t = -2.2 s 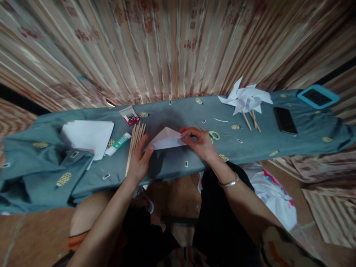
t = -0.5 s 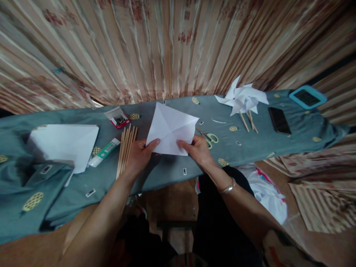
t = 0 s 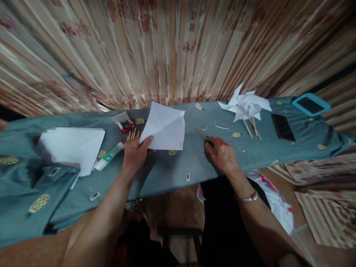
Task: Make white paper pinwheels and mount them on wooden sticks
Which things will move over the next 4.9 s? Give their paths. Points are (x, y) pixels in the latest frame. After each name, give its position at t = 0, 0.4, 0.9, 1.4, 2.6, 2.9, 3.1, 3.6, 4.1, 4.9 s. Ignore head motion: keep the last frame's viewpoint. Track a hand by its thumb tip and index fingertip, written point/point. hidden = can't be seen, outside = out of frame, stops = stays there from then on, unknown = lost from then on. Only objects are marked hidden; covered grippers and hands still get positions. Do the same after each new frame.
creased white paper square: (165, 128) (162, 126) (152, 120) (159, 123) (164, 125) (164, 126) (164, 125) (164, 126) (169, 129) (170, 130)
green-handled scissors: (206, 140) (203, 144) (195, 152) (191, 157) stops
left hand: (154, 137)/(153, 144) (151, 134)/(150, 141) (144, 129)/(143, 137) (151, 133)/(150, 141) (152, 136)/(152, 143) (152, 136)/(152, 142) (152, 136)/(152, 142) (152, 137)/(152, 143) (155, 139)/(155, 145) (157, 141)/(157, 146)
right hand: (210, 146)/(209, 140) (205, 150)/(205, 146) (193, 161)/(186, 151) (192, 169)/(182, 159) (190, 172)/(181, 161) (189, 173)/(181, 161) (189, 172)/(182, 161) (188, 172)/(182, 162) (188, 170)/(182, 162) (188, 170)/(184, 166)

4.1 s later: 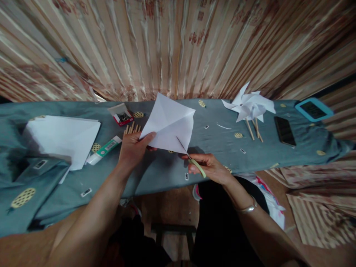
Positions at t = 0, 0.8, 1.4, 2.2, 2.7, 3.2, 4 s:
creased white paper square: (170, 125) (171, 126) (173, 130) (175, 131) (175, 132) (168, 127) (182, 157)
green-handled scissors: (190, 158) (190, 158) (191, 158) (191, 159) (191, 158) (193, 159) (203, 142)
left hand: (155, 134)/(154, 141) (156, 136)/(156, 142) (159, 138)/(157, 146) (161, 140)/(161, 145) (161, 140)/(162, 146) (155, 136)/(154, 142) (168, 156)/(165, 158)
right hand: (188, 170)/(181, 161) (188, 170)/(183, 165) (186, 169)/(187, 169) (186, 167)/(189, 170) (185, 167)/(189, 171) (192, 169)/(187, 167) (196, 150)/(197, 138)

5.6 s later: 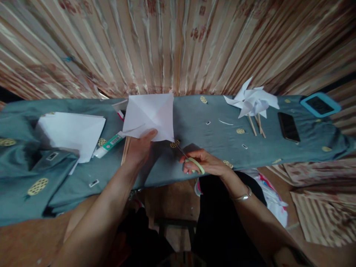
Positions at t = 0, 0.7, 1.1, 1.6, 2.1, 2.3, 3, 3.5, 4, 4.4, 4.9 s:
creased white paper square: (151, 119) (160, 124) (160, 124) (160, 124) (160, 124) (161, 124) (163, 124) (165, 126) stops
left hand: (157, 130)/(157, 123) (165, 135)/(161, 125) (166, 135)/(159, 124) (165, 135)/(160, 130) (165, 135)/(161, 129) (166, 136)/(161, 128) (168, 137)/(164, 129) (169, 138)/(163, 128) (171, 140)/(167, 135) (171, 141)/(167, 132) (172, 143)/(168, 135)

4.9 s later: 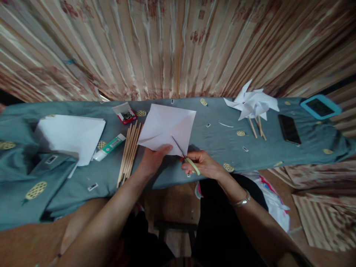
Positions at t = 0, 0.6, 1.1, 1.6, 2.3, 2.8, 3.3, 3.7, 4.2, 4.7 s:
creased white paper square: (167, 130) (170, 131) (171, 132) (170, 131) (168, 131) (156, 124) (182, 148) (182, 141) (182, 125) (168, 127)
green-handled scissors: (186, 157) (186, 157) (186, 157) (186, 157) (186, 157) (204, 157) (212, 133) (213, 132) (215, 131) (202, 134)
left hand: (172, 146)/(168, 138) (174, 148)/(169, 139) (175, 149)/(171, 141) (174, 148)/(169, 139) (174, 147)/(169, 138) (162, 140)/(155, 129) (176, 159)/(174, 154) (176, 151)/(174, 148) (166, 138)/(168, 134) (151, 132)/(154, 126)
right hand: (179, 170)/(182, 167) (178, 168)/(181, 167) (178, 169)/(181, 167) (178, 169)/(181, 167) (179, 170)/(180, 166) (202, 165)/(196, 161) (201, 141)/(201, 134) (200, 140)/(202, 133) (201, 134)/(204, 129) (187, 139)/(192, 133)

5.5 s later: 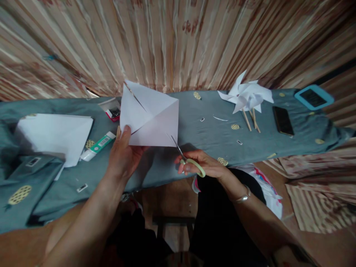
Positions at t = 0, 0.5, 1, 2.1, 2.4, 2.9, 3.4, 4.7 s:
creased white paper square: (151, 117) (154, 120) (154, 120) (154, 120) (158, 122) (156, 122) (157, 122) (166, 128)
left hand: (128, 126)/(132, 119) (134, 127)/(135, 118) (134, 126)/(133, 116) (133, 126)/(133, 119) (141, 128)/(140, 123) (137, 127)/(137, 122) (141, 128)/(140, 124) (147, 131)/(148, 127)

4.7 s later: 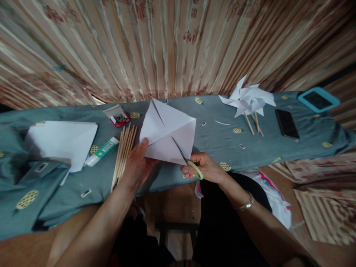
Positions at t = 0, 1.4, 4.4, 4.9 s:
creased white paper square: (168, 133) (176, 159) (158, 128) (157, 128)
green-handled scissors: (187, 161) (203, 143) (189, 165) (188, 165)
left hand: (150, 136)/(150, 133) (159, 148)/(159, 152) (157, 138)/(151, 129) (155, 138)/(150, 129)
right hand: (180, 175)/(183, 173) (191, 153)/(191, 145) (181, 177)/(182, 176) (181, 178)/(183, 176)

